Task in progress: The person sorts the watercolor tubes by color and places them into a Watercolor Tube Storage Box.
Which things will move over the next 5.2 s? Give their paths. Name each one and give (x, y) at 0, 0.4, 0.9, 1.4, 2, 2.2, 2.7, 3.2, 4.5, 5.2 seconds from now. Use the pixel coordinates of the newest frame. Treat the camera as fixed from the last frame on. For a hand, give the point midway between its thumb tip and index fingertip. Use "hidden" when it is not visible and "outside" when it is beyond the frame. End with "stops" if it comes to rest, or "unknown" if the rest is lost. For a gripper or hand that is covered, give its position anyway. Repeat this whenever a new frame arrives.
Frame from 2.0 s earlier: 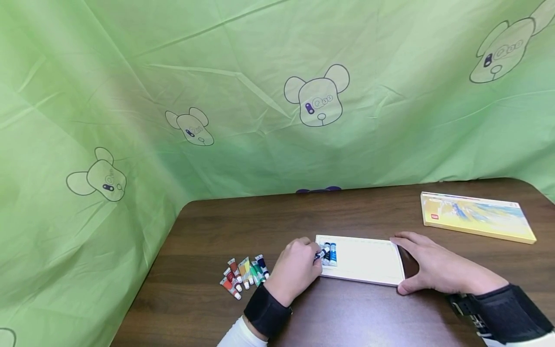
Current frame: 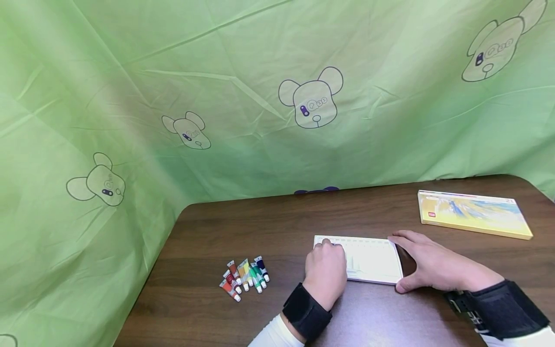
left hand: (342, 262) (345, 262) (345, 262) (343, 263) (338, 263) (338, 262) (337, 262) (344, 260) (343, 258) (311, 251)

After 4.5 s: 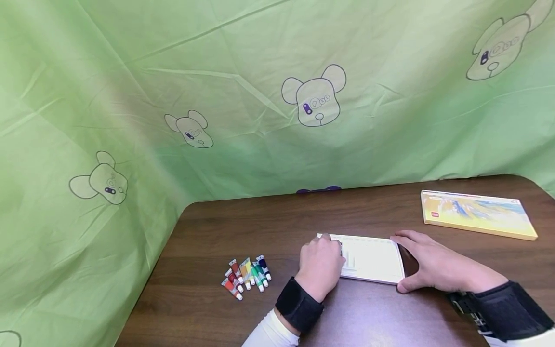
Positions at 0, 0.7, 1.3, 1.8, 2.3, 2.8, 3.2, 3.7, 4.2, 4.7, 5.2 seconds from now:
purple paint tube: (264, 267) (264, 267) (264, 269) (272, 264) (273, 258) (271, 253) stops
left hand: (345, 258) (313, 250) (269, 263) (275, 267) (276, 261) stops

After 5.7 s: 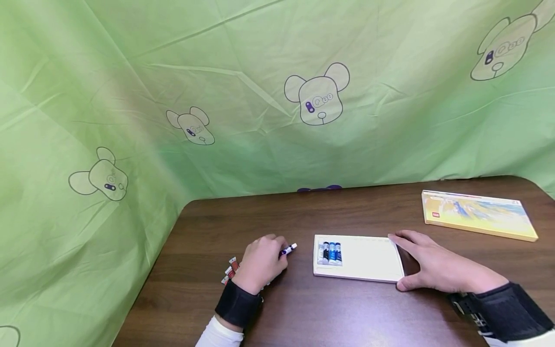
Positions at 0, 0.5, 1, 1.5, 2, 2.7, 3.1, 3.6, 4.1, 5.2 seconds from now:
purple paint tube: (287, 251) (318, 254) (338, 251) hidden hidden hidden hidden (345, 254) stops
left hand: (289, 255) (324, 256) (340, 257) (347, 257) (349, 255) (351, 259) (348, 260) stops

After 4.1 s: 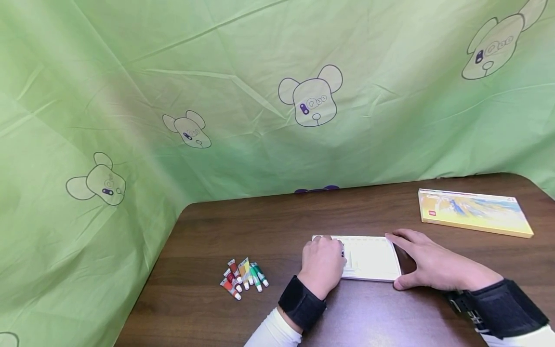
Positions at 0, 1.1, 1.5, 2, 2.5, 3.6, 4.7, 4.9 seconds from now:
dark green paint tube: (260, 274) (260, 274) (260, 274) (260, 274) (260, 274) (261, 274) (280, 275) (279, 269)
left hand: (345, 261) (343, 260) (344, 260) (344, 259) (339, 255) (265, 267) (275, 275) (276, 273)

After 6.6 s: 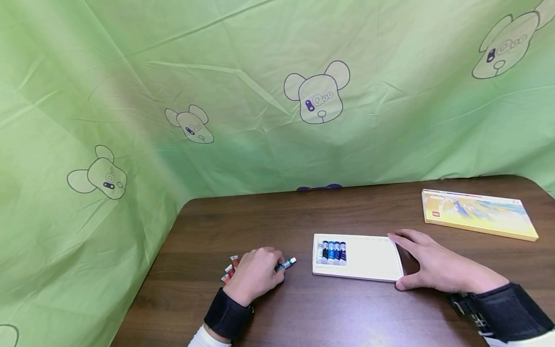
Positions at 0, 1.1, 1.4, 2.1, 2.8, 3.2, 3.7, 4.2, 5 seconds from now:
dark green paint tube: (285, 265) (317, 256) (331, 253) (351, 250) hidden hidden hidden (351, 253) (349, 253)
left hand: (285, 271) (323, 259) (335, 258) (352, 256) (354, 254) (356, 262) (357, 260) (356, 261) (352, 251)

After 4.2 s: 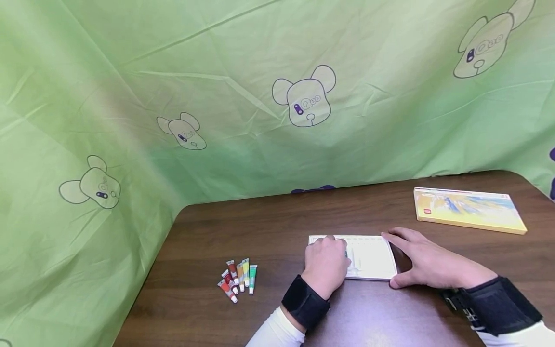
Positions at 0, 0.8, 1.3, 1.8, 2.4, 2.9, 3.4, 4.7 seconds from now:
light green paint tube: (252, 278) (252, 278) (252, 279) (252, 280) (251, 282) (257, 280) hidden (267, 256)
left hand: (350, 261) (346, 251) (302, 248) (260, 271) (262, 274) (265, 269) (272, 253) (269, 263)

